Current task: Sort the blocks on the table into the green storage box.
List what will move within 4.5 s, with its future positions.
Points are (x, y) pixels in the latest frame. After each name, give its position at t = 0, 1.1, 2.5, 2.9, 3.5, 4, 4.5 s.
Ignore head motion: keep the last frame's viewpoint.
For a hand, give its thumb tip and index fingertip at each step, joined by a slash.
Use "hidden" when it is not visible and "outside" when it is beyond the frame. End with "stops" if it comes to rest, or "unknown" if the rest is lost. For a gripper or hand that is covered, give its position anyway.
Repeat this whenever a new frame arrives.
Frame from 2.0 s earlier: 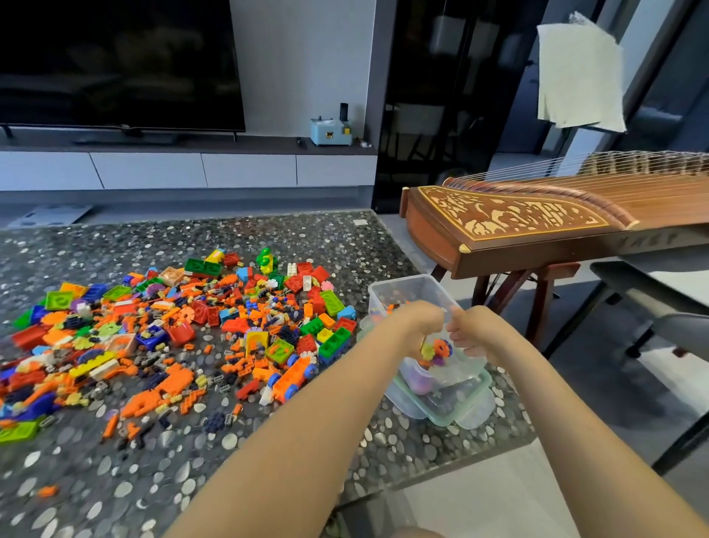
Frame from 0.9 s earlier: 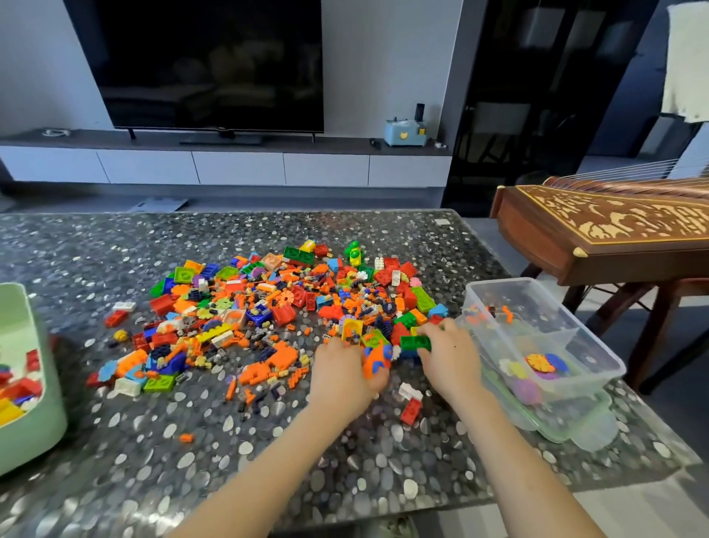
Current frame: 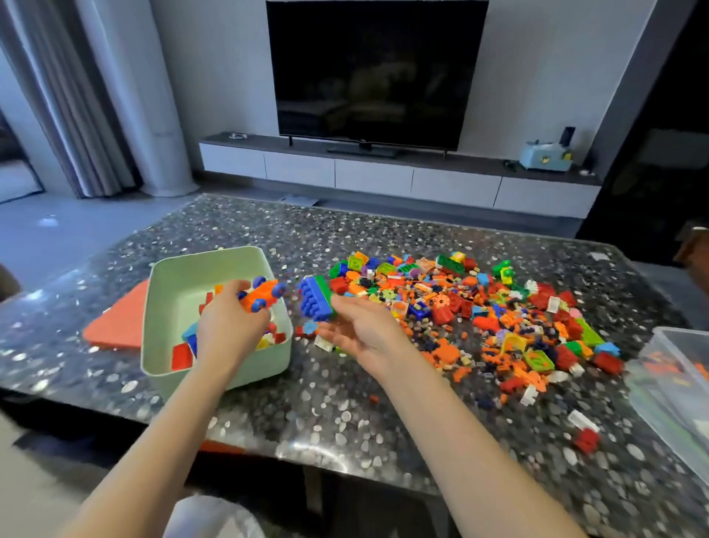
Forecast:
orange toy car block with blue wheels: (261, 295) (231, 344) hidden hidden hidden hidden hidden
green and blue stacked block: (317, 297) (277, 332) stops
yellow arch block: (514, 343) (514, 343) (528, 389) (558, 404) (515, 355) hidden hidden
red and lime green blocks: (551, 358) hidden (577, 358) (641, 412) (590, 431) (610, 415) (602, 410)
small red and white block: (585, 433) (585, 433) (585, 433) (585, 433) (612, 430) (632, 417) (623, 390)
left hand: (266, 308)/(255, 286) (419, 353)/(423, 343) (519, 391)/(548, 386) (564, 389)/(561, 400) (521, 356)/(529, 344) (534, 391)/(526, 376) (527, 368)/(522, 370)
right hand: (327, 302)/(325, 304) (489, 360)/(490, 346) (587, 359)/(564, 363) (618, 380)/(623, 393) (568, 417)/(576, 401) (586, 406)/(588, 396) (577, 378)/(577, 384)

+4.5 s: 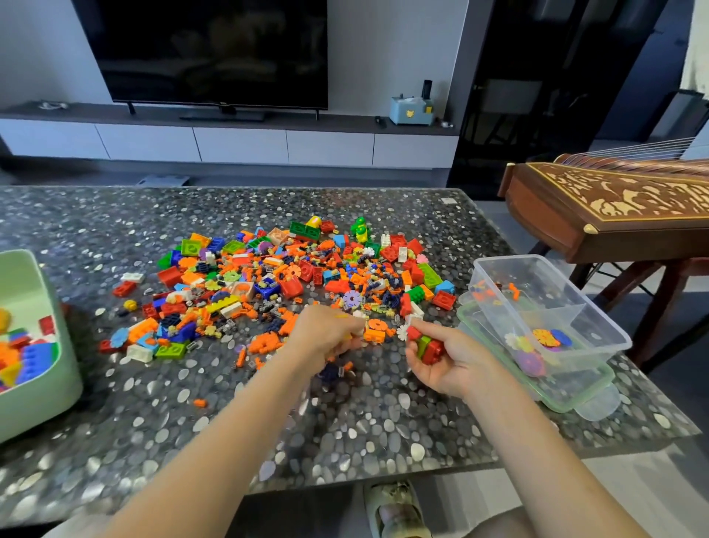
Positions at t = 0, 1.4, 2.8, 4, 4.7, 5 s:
small white brick: hidden hidden (417, 308) hidden (349, 289) (297, 291)
green square block: (417, 294) (417, 294) (417, 294) (417, 294) (412, 301) (376, 292)
red block: (405, 306) (405, 306) (405, 306) (446, 306) (407, 309) (389, 310)
left hand: (360, 326)/(357, 330) outside (360, 326)/(362, 315) (428, 308)/(420, 300) (350, 267)/(353, 282) (293, 269)/(302, 285)
right hand: (402, 325)/(404, 331) (111, 295)/(105, 304) (404, 331)/(396, 319) (446, 298)/(445, 298) (411, 301)/(425, 295) (377, 293)/(388, 308)

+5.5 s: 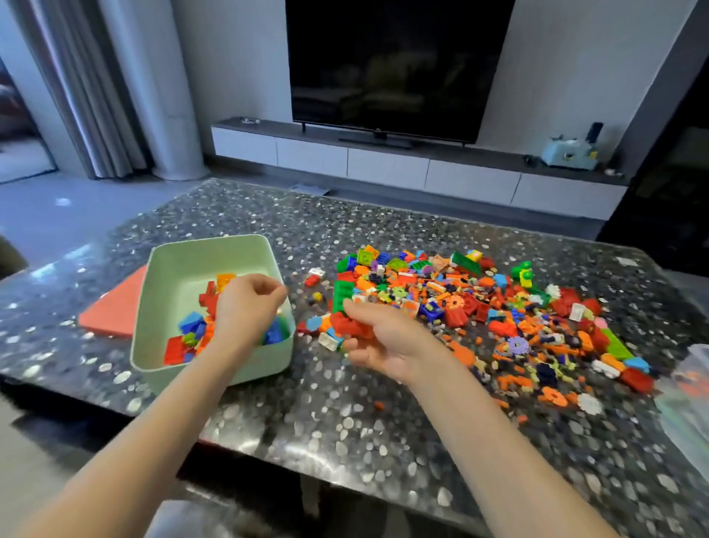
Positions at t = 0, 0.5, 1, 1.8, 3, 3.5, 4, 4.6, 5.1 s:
green square block: (343, 295) (251, 268) stops
large red brick: (455, 316) (455, 316) (454, 318) (446, 338) (421, 360) (428, 344) (269, 314) (256, 329) (256, 329)
dark blue brick: (370, 334) (370, 334) (370, 334) (370, 334) (400, 341) (405, 319) (266, 298) (270, 311) (270, 311)
lime green brick: (368, 346) (368, 346) (368, 346) (368, 346) (368, 346) (368, 331) (244, 297) (244, 304) (244, 304)
orange snowflake disc: (554, 397) (554, 397) (554, 397) (554, 397) (554, 397) (554, 397) (554, 397) (532, 398) (514, 398)
handful of orange and dark blue pieces: hidden hidden hidden hidden hidden hidden (460, 374) (460, 374) (484, 384)
left hand: (287, 289)/(290, 295) (254, 299)/(273, 280) (362, 327)/(375, 312) (380, 344)/(355, 329) (361, 314)/(355, 332) (369, 332)/(353, 333) (252, 297)/(239, 281) (414, 359)/(410, 330) (485, 392)/(471, 372)
right hand: (340, 307)/(343, 315) (326, 303)/(309, 306) (455, 323)/(455, 295) (443, 330)/(442, 312) (398, 330)/(423, 348) (402, 315)/(393, 334) (263, 276)/(258, 303) (488, 381)/(508, 365) (506, 391)/(518, 379)

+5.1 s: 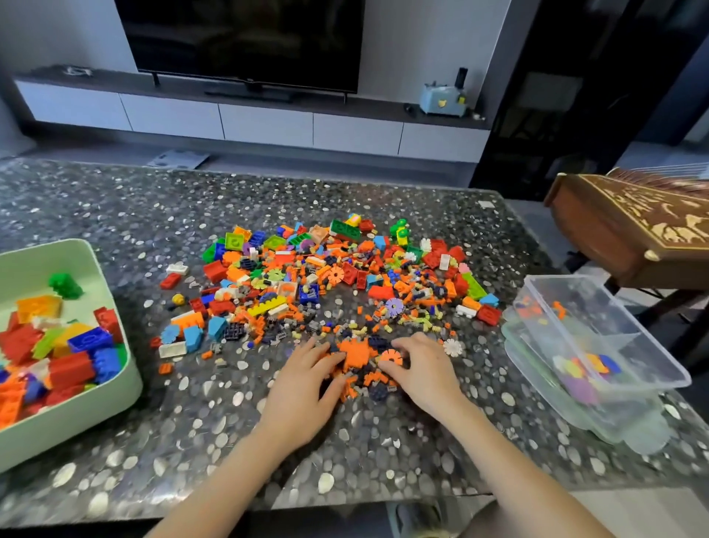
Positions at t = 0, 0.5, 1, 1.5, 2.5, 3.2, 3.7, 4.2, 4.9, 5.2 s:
orange snowflake disc: (390, 358) (451, 346) (465, 327) (466, 331) hidden (481, 326) (641, 355) hidden hidden hidden
white snowflake disc: (452, 347) (453, 341) (453, 335) (454, 328) hidden hidden hidden hidden hidden hidden
purple snowflake disc: (394, 307) (394, 307) (403, 320) (393, 307) hidden hidden hidden (558, 391) stops
lime green snowflake disc: hidden hidden hidden hidden (429, 340) (453, 333) (616, 365) hidden hidden hidden
left hand: (352, 371)/(346, 347) (384, 295)/(381, 295) (408, 307)/(395, 301) (388, 294)/(389, 294) (395, 312)/(390, 314) (414, 308)/(423, 312) (588, 337)/(594, 332) (567, 324)/(578, 334) (340, 354)/(316, 329) (319, 345)/(316, 328)
right hand: (378, 357)/(391, 340) (439, 345)/(444, 348) (446, 327)/(448, 318) (453, 321)/(451, 311) (432, 324)/(431, 325) (450, 318)/(475, 341) (615, 369)/(626, 370) (643, 353)/(640, 356) (390, 351)/(394, 321) (378, 328)/(392, 304)

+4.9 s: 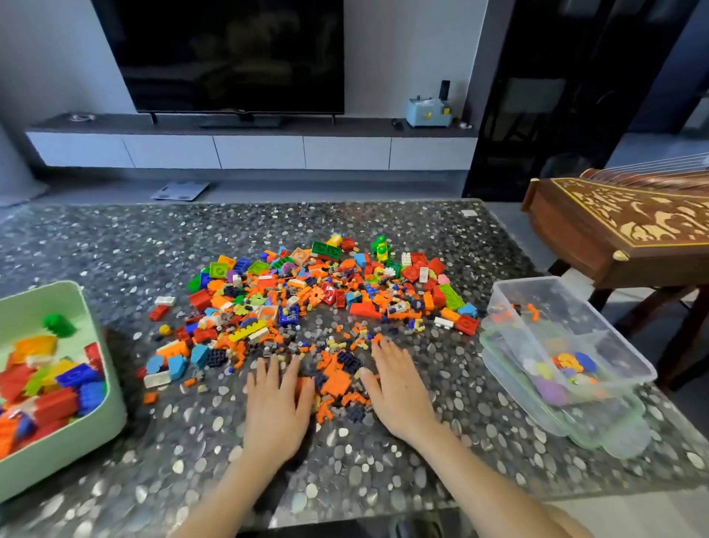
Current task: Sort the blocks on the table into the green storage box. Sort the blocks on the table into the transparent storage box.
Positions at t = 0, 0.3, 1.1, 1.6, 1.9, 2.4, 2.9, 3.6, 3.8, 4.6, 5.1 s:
transparent storage box: (565, 341) (565, 341) (569, 346) (509, 380) stops
handful of orange and dark blue pieces: (337, 378) (338, 380) (336, 402) (336, 402) (336, 402) (316, 389) (333, 377) (460, 372) stops
handful of small orange pieces: hidden hidden hidden hidden hidden hidden hidden (327, 391) (327, 391) (306, 379) (314, 384)
left hand: (313, 374)/(296, 349) (297, 365)/(296, 348) (321, 370)/(319, 350) (313, 382)/(315, 363) (285, 385)/(297, 366) (303, 402)/(301, 366) (315, 405)/(302, 363) (338, 380)/(331, 351) (297, 370)/(300, 349) (290, 378)/(295, 351) (279, 378)/(283, 354)
right hand: (363, 367)/(372, 337) (353, 345)/(371, 320) (551, 367)/(546, 349) (525, 437)/(504, 417) (351, 449)/(368, 378) (309, 411)/(313, 390) (312, 369)/(327, 361) (454, 328)/(469, 356) (380, 353)/(383, 354) (304, 394)/(319, 384) (308, 403)/(324, 380)

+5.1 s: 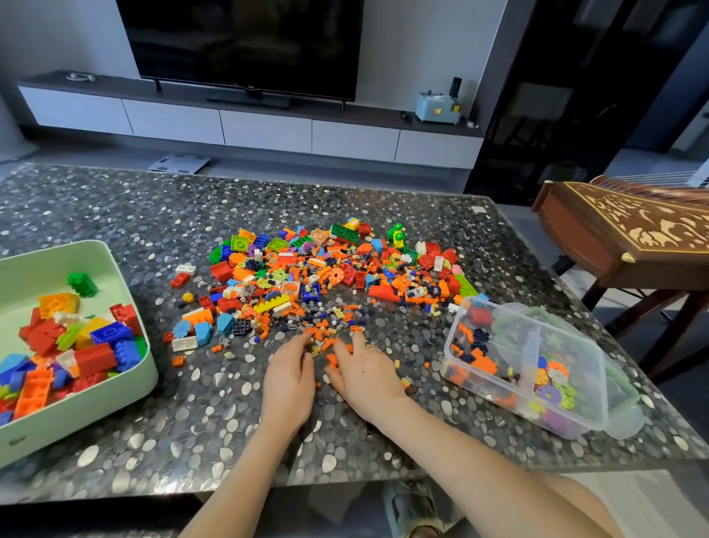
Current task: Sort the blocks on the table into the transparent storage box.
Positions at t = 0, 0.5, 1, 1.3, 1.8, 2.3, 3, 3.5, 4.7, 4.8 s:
handful of small orange pieces: (333, 359) (352, 351) (431, 325) (463, 338) stops
handful of tiny mixed pieces: (383, 381) (383, 381) (383, 381) (383, 381) (380, 386) (362, 363) (371, 351) (507, 318) (500, 364) (500, 364)
left hand: (305, 350)/(307, 328) (304, 350)/(305, 330) (307, 350)/(308, 331) (308, 349)/(308, 332) (401, 405)/(377, 348) (361, 360)/(351, 356) (323, 303)/(321, 328) (419, 283)/(427, 306) (334, 351)/(306, 323) (335, 337)/(306, 311)
right hand: (329, 376)/(344, 356) (354, 396)/(354, 366) (438, 293)/(428, 296) (469, 312)/(473, 337) (392, 376)/(397, 344) (358, 372)/(371, 353) (362, 385)/(380, 376) (503, 291)/(497, 319) (352, 358)/(385, 339) (348, 338)/(377, 310)

